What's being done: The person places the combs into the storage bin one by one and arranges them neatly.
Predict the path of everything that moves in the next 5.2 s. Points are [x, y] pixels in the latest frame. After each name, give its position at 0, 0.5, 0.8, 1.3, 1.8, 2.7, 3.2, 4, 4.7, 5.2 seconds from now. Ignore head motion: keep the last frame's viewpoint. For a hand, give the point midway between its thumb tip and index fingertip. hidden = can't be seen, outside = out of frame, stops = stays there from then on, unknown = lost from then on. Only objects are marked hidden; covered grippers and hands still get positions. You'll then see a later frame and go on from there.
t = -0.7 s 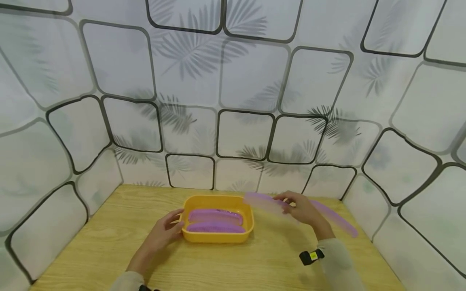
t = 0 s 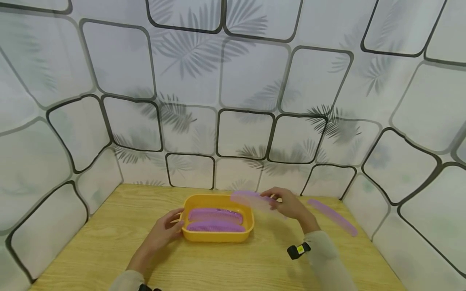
purple plastic comb: [255, 200] [248, 200] [244, 201] [239, 202] [234, 204] [225, 207] [220, 208] [217, 209] [217, 210] [216, 213]
right hand: [265, 199] [258, 199] [253, 199] [248, 201] [241, 201] [233, 203] [229, 203] [224, 206] [227, 208] [227, 208]

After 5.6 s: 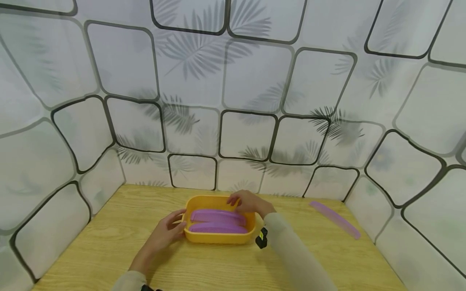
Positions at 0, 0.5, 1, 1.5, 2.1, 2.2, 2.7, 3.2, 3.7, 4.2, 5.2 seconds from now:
purple plastic comb: [336, 218] [336, 218] [336, 218] [336, 218] [336, 218] [336, 218] [334, 216] [334, 217] [334, 219] [332, 220] [318, 214]
right hand: [231, 207] [248, 197] [280, 196] [310, 201] [331, 207] [334, 209] [336, 213] [333, 216] [333, 216] [332, 213] [315, 206]

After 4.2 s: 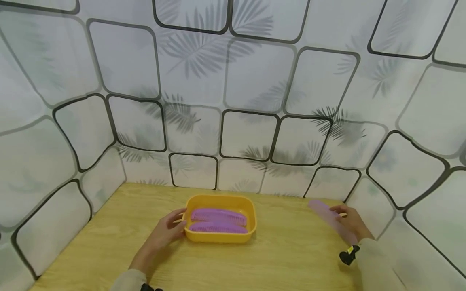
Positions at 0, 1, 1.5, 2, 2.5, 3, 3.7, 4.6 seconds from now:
purple plastic comb: [333, 221] [319, 215] [300, 211] [287, 207] [281, 207] [271, 206] [260, 206] [250, 207]
right hand: [333, 213] [316, 207] [296, 203] [285, 201] [279, 201] [270, 199] [259, 201] [248, 202]

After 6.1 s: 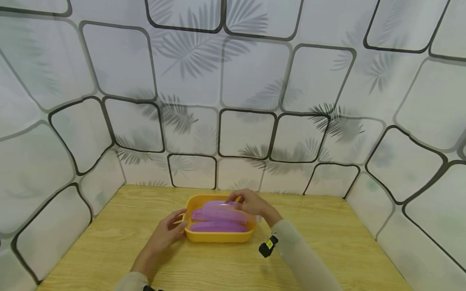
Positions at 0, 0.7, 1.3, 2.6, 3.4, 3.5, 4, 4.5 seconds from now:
purple plastic comb: [231, 210] [224, 212] [221, 219] [219, 221] stops
right hand: [231, 205] [223, 208] [220, 214] [222, 220] [225, 218] [225, 218] [231, 214] [239, 212]

